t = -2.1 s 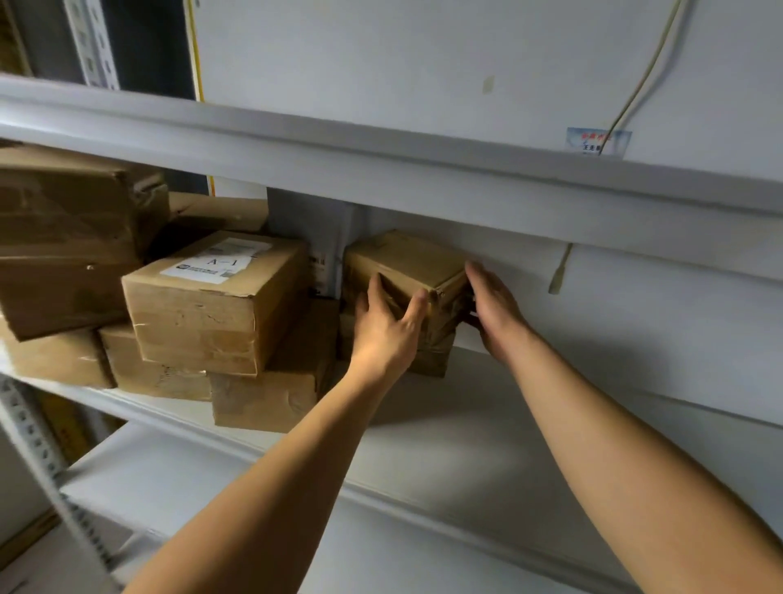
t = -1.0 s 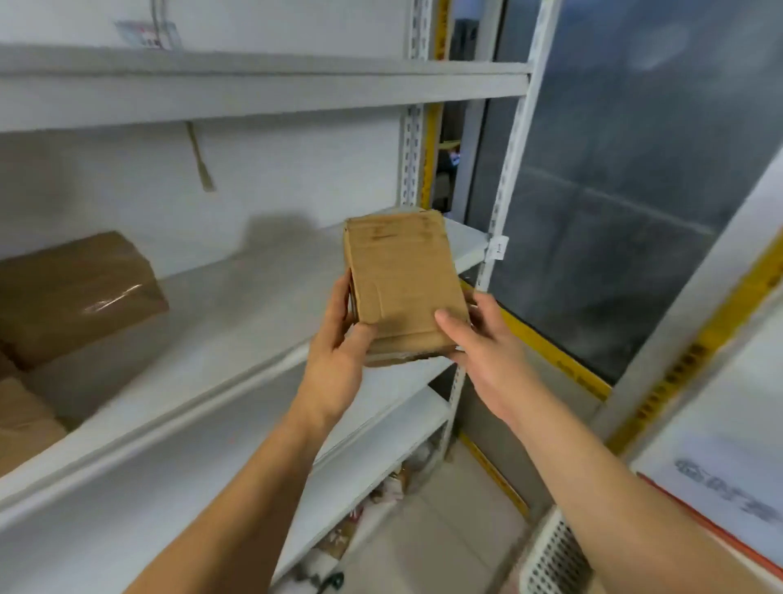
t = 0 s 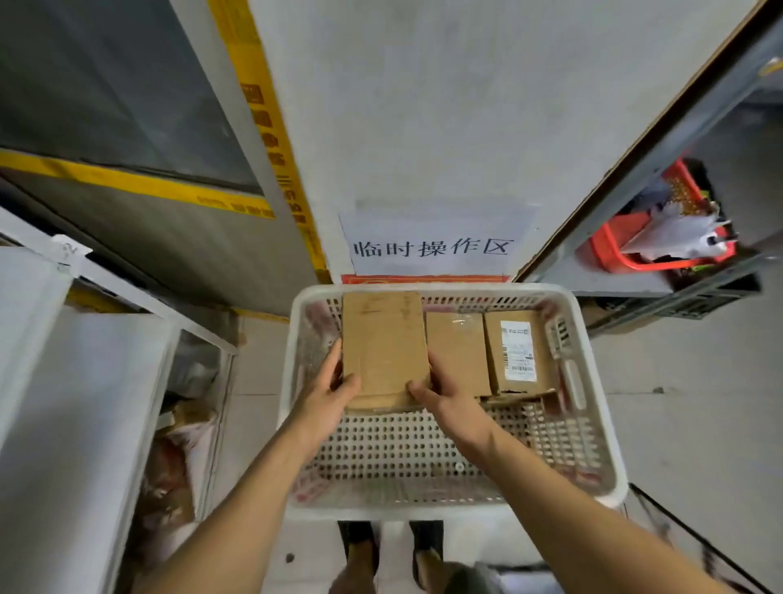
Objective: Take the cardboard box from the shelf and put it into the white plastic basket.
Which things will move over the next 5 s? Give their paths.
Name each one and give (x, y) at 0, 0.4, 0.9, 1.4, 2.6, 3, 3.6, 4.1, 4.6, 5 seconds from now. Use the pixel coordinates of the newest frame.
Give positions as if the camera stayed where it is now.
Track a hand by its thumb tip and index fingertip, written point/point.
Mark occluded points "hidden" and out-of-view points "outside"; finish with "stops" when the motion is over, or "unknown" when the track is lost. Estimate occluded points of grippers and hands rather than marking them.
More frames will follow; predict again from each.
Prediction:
small brown cardboard box with scuffed top: (384, 348) (393, 352) (396, 355) (391, 362) stops
left hand: (362, 370)/(346, 327) (371, 369)/(360, 337) (373, 373)/(360, 345) (362, 367)/(363, 358) unknown
right hand: (408, 383)/(415, 348) (405, 377)/(418, 353) (411, 382)/(427, 360) (399, 370)/(403, 359) unknown

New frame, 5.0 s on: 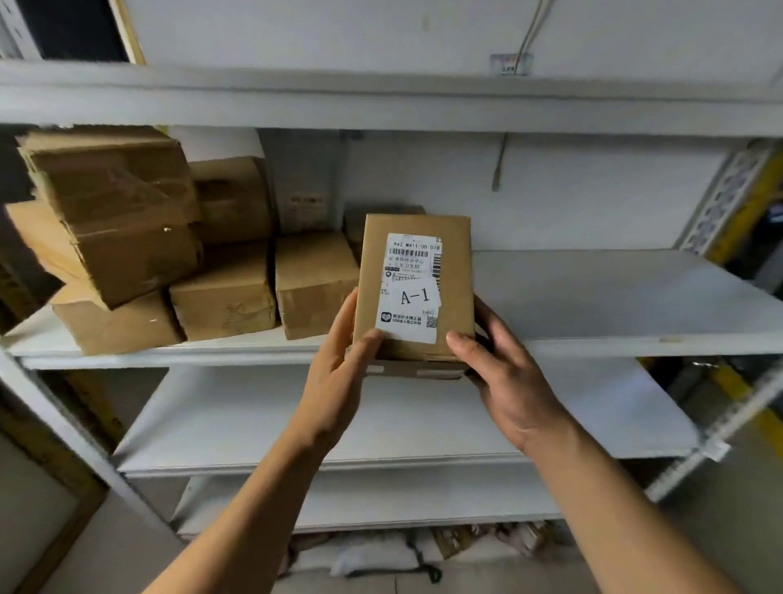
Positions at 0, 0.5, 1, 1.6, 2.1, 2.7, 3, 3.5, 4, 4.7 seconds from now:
cardboard box with white A-1 label: (414, 291) (736, 463) outside outside outside outside outside stops
left hand: (381, 330)/(370, 286) (680, 491)/(707, 444) outside outside outside outside outside outside (724, 527)/(701, 501) (321, 374)/(301, 351)
right hand: (450, 339)/(457, 296) outside outside unknown

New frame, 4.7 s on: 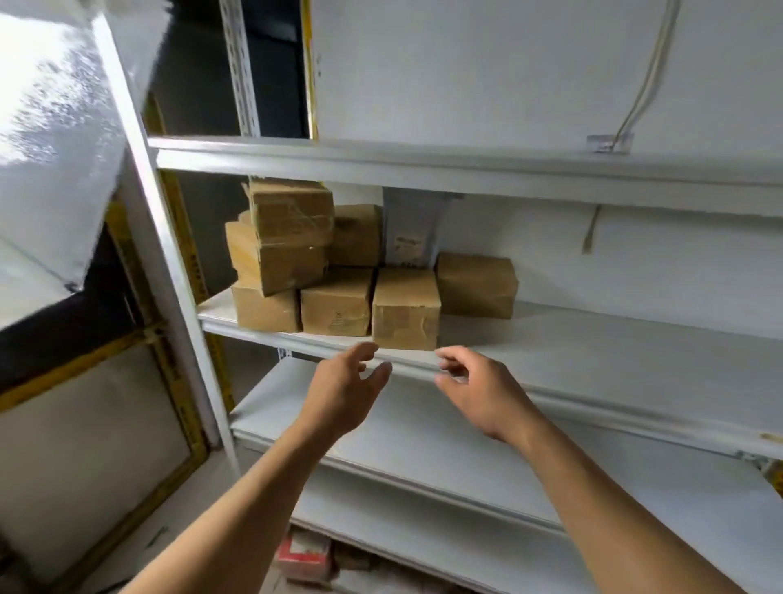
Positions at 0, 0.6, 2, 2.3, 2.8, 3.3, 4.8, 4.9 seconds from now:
worn brown cardboard box: (291, 212) (291, 212) (327, 239) (391, 269) (631, 371) outside hidden hidden
left hand: (389, 363)/(378, 345) (285, 245)/(253, 220) (303, 256)/(291, 235) (358, 304)/(349, 272) (566, 406)/(566, 362) outside unknown
right hand: (437, 374)/(437, 351) (328, 250)/(344, 227) (354, 244)/(371, 240) (417, 302)/(427, 282) (654, 431)/(679, 397) outside unknown

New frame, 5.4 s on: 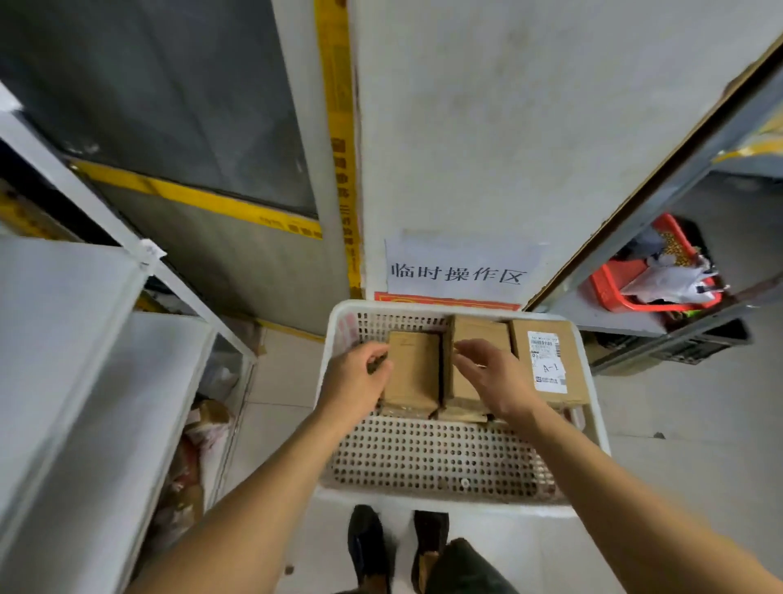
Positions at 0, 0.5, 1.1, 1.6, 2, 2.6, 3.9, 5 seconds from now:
plain brown cardboard box: hidden hidden hidden hidden hidden hidden (49, 333) (412, 347)
left hand: (390, 360)/(389, 346) (87, 404)/(75, 386) unknown
right hand: (454, 356)/(454, 345) (206, 343)/(192, 322) unknown

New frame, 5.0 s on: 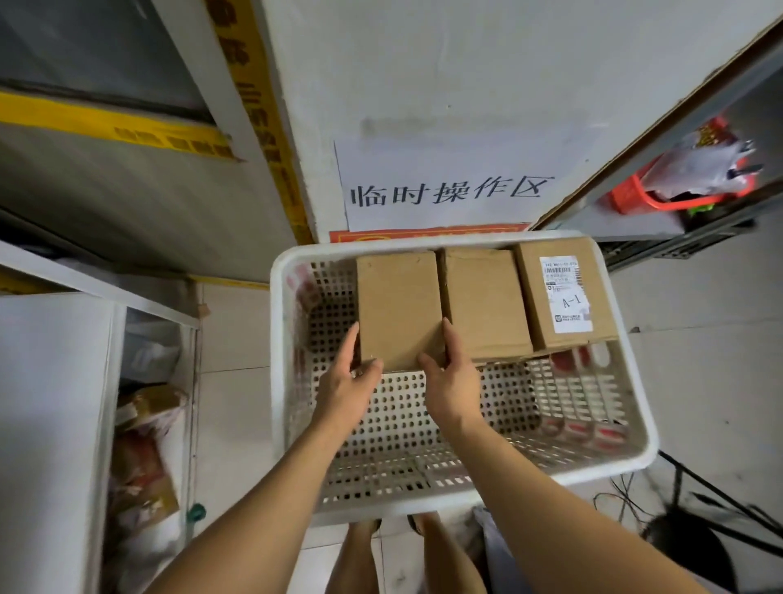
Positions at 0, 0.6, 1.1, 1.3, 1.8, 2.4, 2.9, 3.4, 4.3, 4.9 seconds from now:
plain brown cardboard box: (400, 309) (402, 312) (411, 296) stops
left hand: (381, 361)/(357, 321) (382, 360)/(357, 326) (185, 461)/(164, 424) outside unknown
right hand: (426, 356)/(449, 321) (435, 356)/(448, 331) (298, 398)/(280, 360) outside unknown

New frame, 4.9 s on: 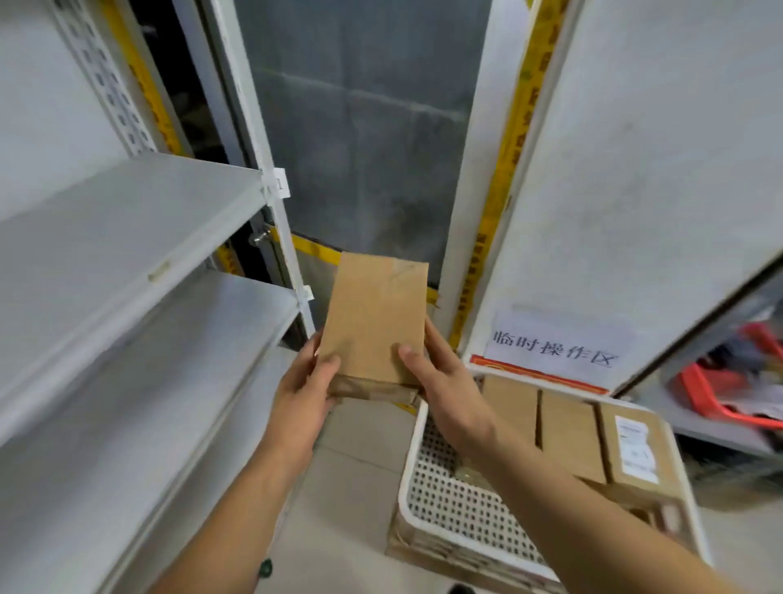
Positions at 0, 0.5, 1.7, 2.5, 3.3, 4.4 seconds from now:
brown cardboard box with clear tape: (373, 325) (512, 370) (677, 422) (683, 411) hidden hidden
left hand: (336, 356)/(333, 326) (485, 397)/(474, 366) (657, 454)/(628, 409) (595, 402)/(588, 396) (299, 353)/(289, 344) unknown
right hand: (402, 345)/(416, 311) (532, 395)/(534, 373) (707, 452)/(705, 438) (646, 416)/(647, 404) (358, 348)/(345, 331) unknown

